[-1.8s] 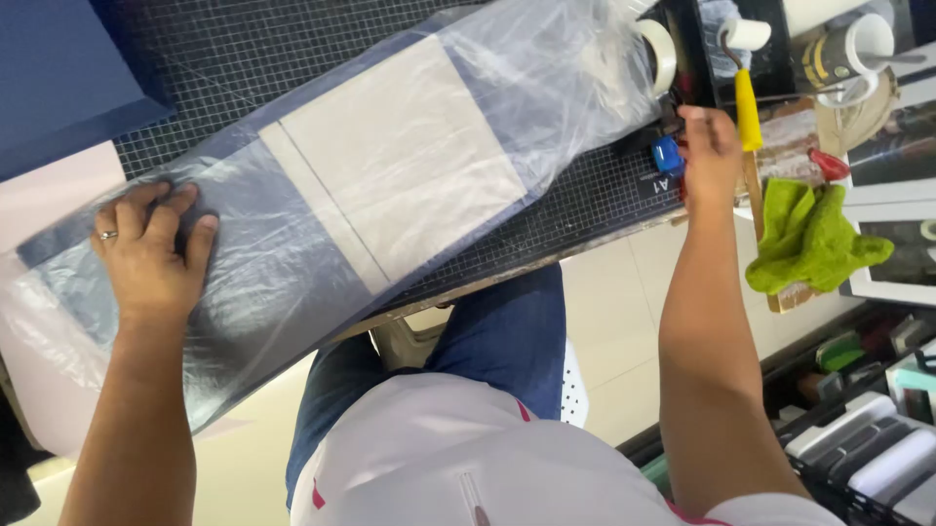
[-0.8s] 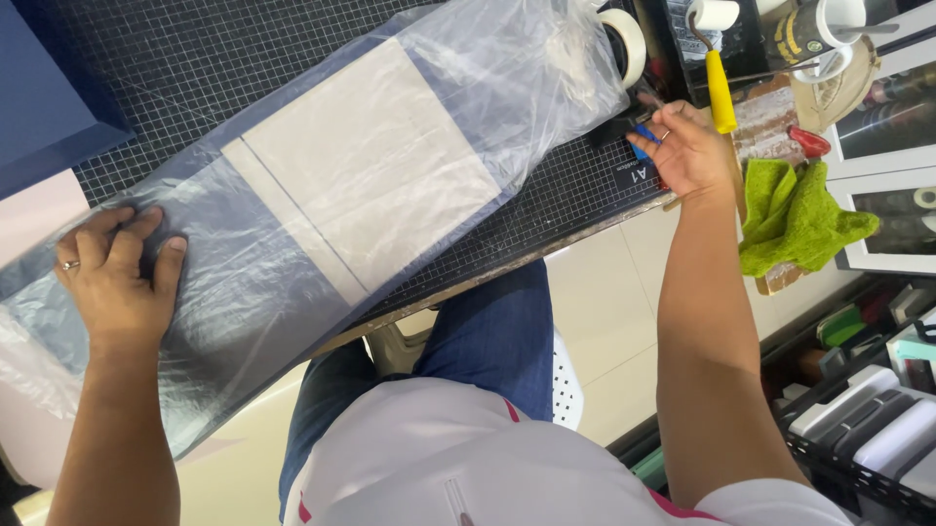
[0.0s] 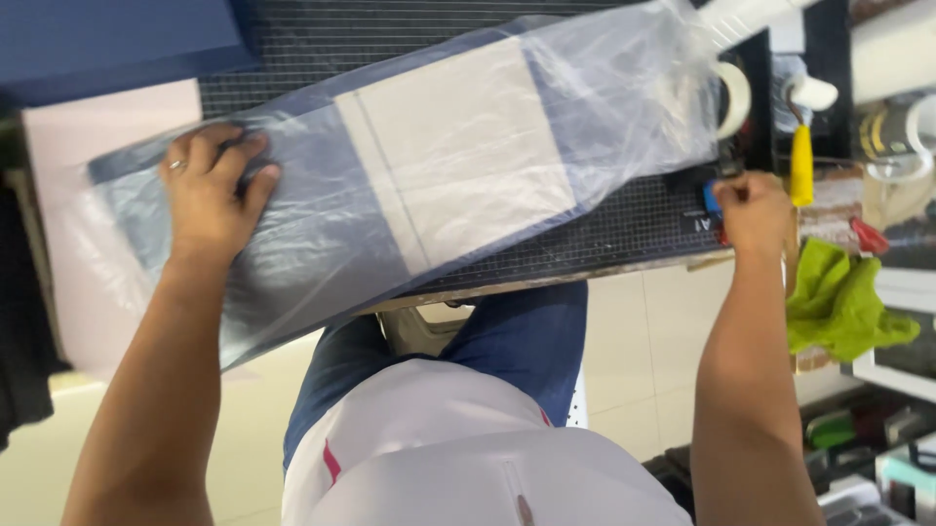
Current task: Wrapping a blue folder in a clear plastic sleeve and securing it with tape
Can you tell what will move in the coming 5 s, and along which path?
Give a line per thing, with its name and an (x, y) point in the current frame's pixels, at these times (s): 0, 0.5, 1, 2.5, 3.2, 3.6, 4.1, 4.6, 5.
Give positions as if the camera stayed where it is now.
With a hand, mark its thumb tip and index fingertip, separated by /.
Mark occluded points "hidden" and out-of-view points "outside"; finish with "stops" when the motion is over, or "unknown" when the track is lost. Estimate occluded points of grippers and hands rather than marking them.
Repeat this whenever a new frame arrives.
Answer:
piece of clear tape: (725, 178) (556, 150) (303, 108) (315, 96) hidden hidden hidden hidden hidden
left hand: (275, 169)/(262, 143) (257, 163)/(246, 128) (250, 153)/(213, 107) (250, 147)/(220, 104) (250, 151)/(218, 104) (326, 122)/(300, 64) (417, 101)/(388, 62) (420, 101)/(389, 56) (505, 207)/(502, 162)
right hand: (722, 186)/(726, 189) (644, 81)/(644, 70) (312, 113)/(304, 102) (327, 107)/(312, 85) (335, 42)/(345, 41) (451, 286)/(447, 298) (420, 265)/(415, 290) (434, 273)/(433, 294) (740, 156)/(749, 155)

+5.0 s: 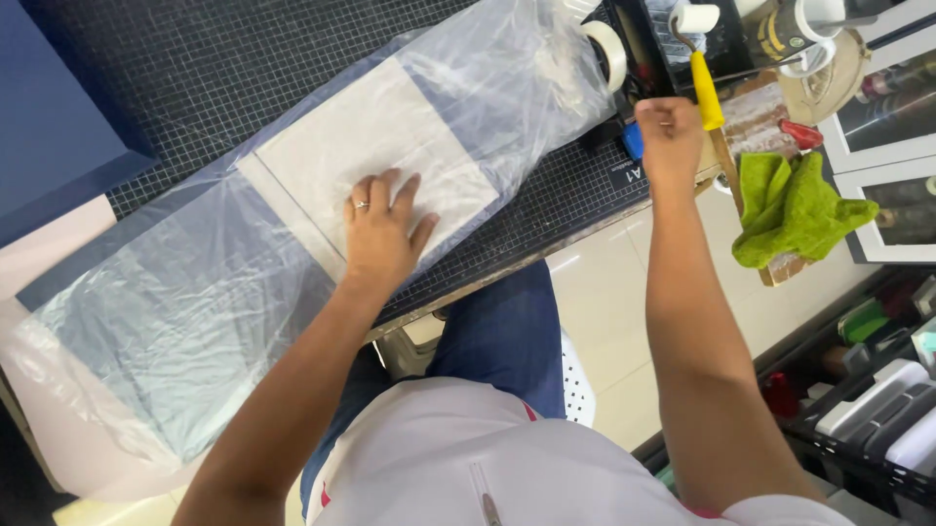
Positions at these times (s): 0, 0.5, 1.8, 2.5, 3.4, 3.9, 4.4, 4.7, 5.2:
piece of clear tape: hidden hidden hidden (120, 228) (2, 316) (11, 324) (23, 321) (33, 303) hidden
left hand: (433, 221)/(415, 180) (446, 210)/(432, 175) (447, 215)/(430, 177) (78, 336)/(43, 317) (83, 337)/(49, 332) (78, 336)/(38, 331) (72, 338)/(39, 333) (78, 337)/(42, 331) (89, 313)/(60, 311)
right hand: (641, 102)/(650, 99) (623, 100)/(631, 108) (666, 139)/(667, 134) (167, 246)/(75, 212) (32, 312)/outside (30, 313)/outside (48, 314)/(3, 319) (67, 310)/(7, 288) (173, 241)/(167, 224)

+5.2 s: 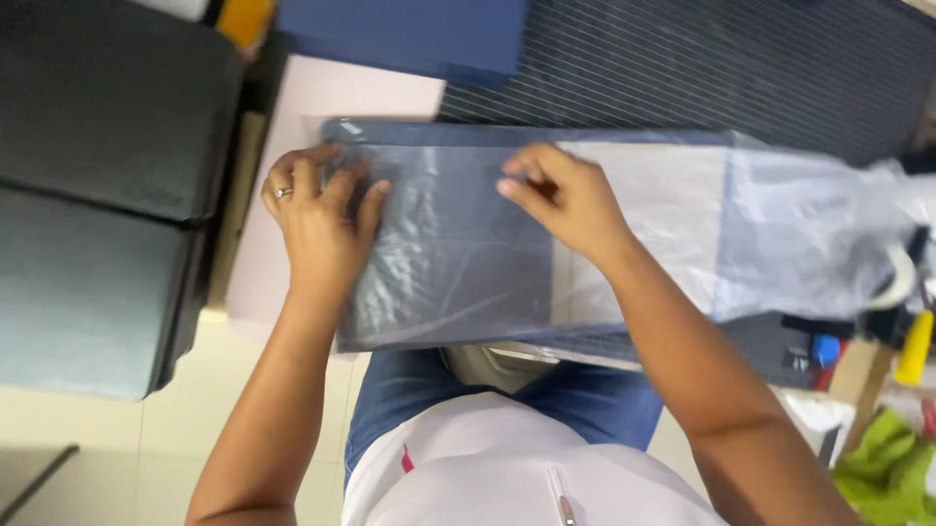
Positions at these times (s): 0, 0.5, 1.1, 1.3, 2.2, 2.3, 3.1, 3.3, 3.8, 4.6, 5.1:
piece of clear tape: hidden hidden hidden hidden (838, 329) (845, 330) (780, 171) (717, 140) (687, 132) hidden hidden
left hand: (383, 187)/(366, 171) (651, 230)/(667, 195) (700, 212)/(717, 176) (697, 212)/(712, 175) (697, 211)/(714, 173) (699, 211)/(712, 173) (716, 226)/(730, 183) (723, 224)/(728, 185) (726, 220)/(734, 182) (723, 178)/(721, 116) (722, 187)/(706, 145)
right hand: (504, 186)/(512, 170) (766, 355)/(761, 363) (857, 313)/(853, 315) (862, 314)/(857, 318) (832, 339)/(833, 345) (834, 334)/(835, 340) (791, 197)/(774, 163) (739, 161)/(693, 121) (701, 141)/(682, 124) (739, 317)/(724, 323) (730, 280)/(723, 302)

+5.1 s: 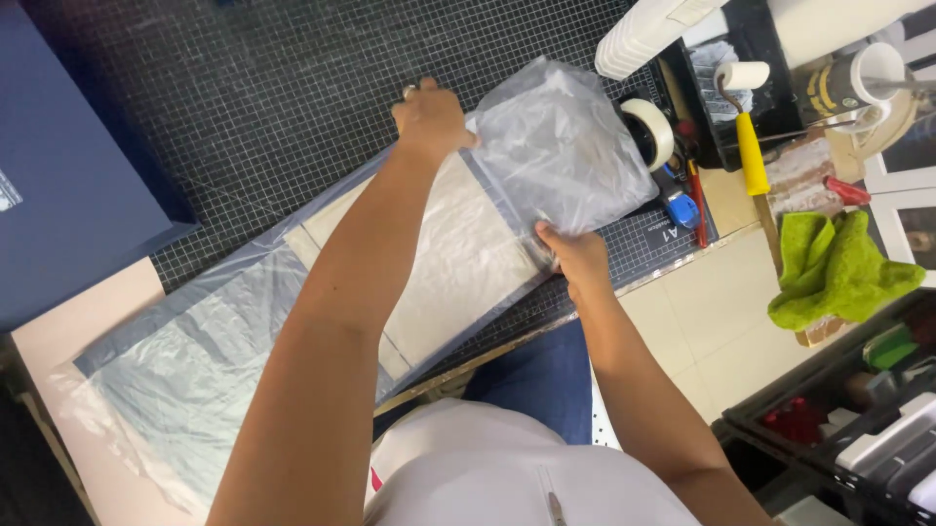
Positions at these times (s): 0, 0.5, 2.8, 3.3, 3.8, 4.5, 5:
blue folder in clear plastic sleeve: (351, 295) (347, 299) hidden (464, 152) (444, 217) (407, 217) (385, 137)
left hand: (479, 143)/(446, 115) (468, 136)/(458, 115) (274, 372)/(287, 329) (328, 301)/(400, 279) (265, 166)/(264, 143) (268, 155)/(250, 138) (243, 61)/(223, 46)
right hand: (536, 221)/(550, 240) (548, 204)/(548, 213) unknown

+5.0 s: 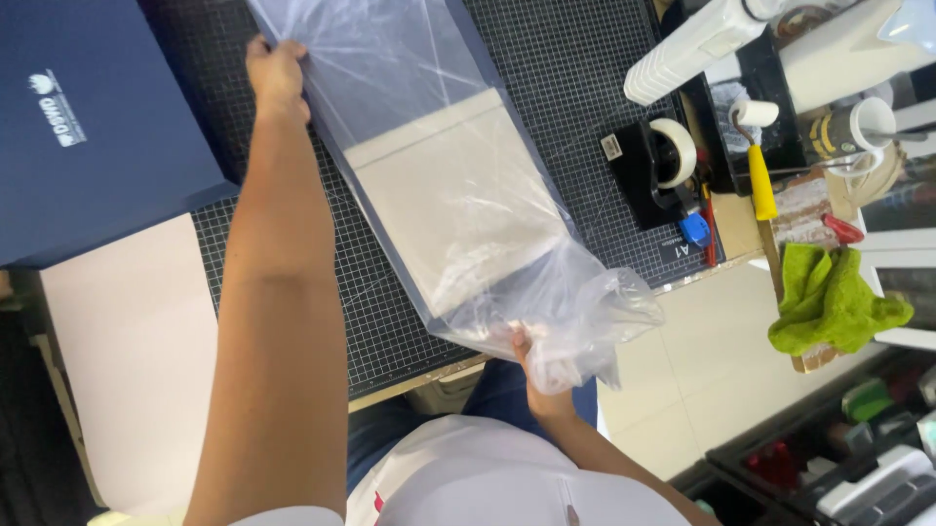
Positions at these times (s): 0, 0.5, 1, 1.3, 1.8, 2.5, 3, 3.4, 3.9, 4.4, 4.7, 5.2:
blue folder in clear plastic sleeve: (427, 129) (453, 138) (482, 210) (471, 210) (464, 214) (483, 249) (486, 243) (491, 246) (488, 238) (478, 227) stops
left hand: (300, 48)/(283, 33) (420, 99)/(401, 53) (549, 405)/(563, 370) (542, 354)/(549, 338) (543, 405)/(543, 392) (546, 416)/(545, 405) (548, 422)/(551, 415) (545, 413)/(542, 407) (601, 394)/(616, 368) (619, 376)/(614, 377) (584, 362)/(585, 356) (575, 320)/(578, 282)
right hand: (525, 332)/(536, 329) (579, 378)/(576, 363) (585, 356)/(599, 310) (621, 352)/(627, 338) (523, 398)/(530, 376) (516, 395)/(528, 397) (488, 420)/(484, 416) (536, 472)/(516, 467) (607, 334)/(608, 312) (605, 349)/(608, 345) (630, 331)/(611, 333) (606, 342)/(596, 350)

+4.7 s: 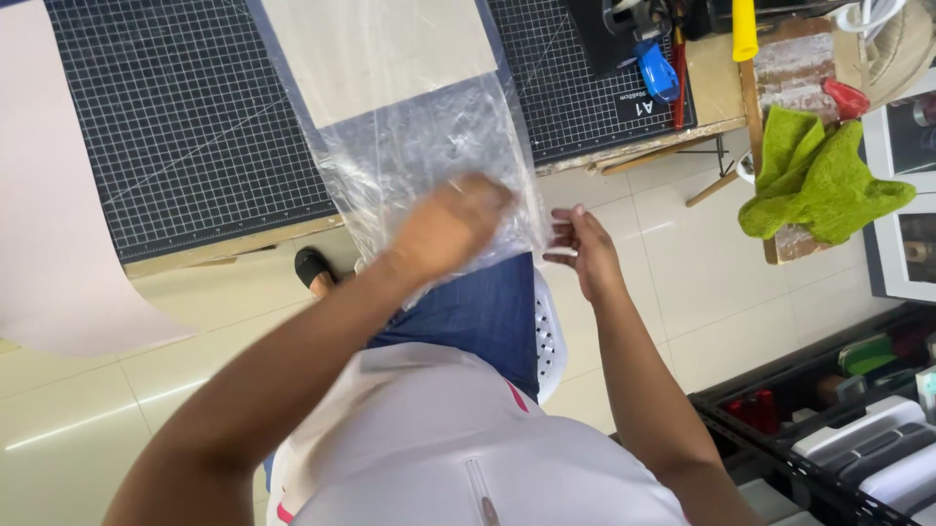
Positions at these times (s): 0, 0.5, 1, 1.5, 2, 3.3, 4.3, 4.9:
blue folder in clear plastic sleeve: (395, 70) (395, 70) (395, 70) (395, 70) (395, 70) outside outside outside
left hand: (501, 219)/(503, 211) (506, 184)/(511, 137) (400, 294)/(436, 195) (389, 238)/(406, 216) (402, 274)/(424, 257) (357, 197)/(391, 129) outside outside
right hand: (574, 207)/(556, 213) (547, 221)/(538, 233) (554, 230)/(551, 237) (533, 189)/(518, 169) (535, 218)/(514, 211) (558, 181)/(493, 135) (342, 69)/outside (344, 74)/outside

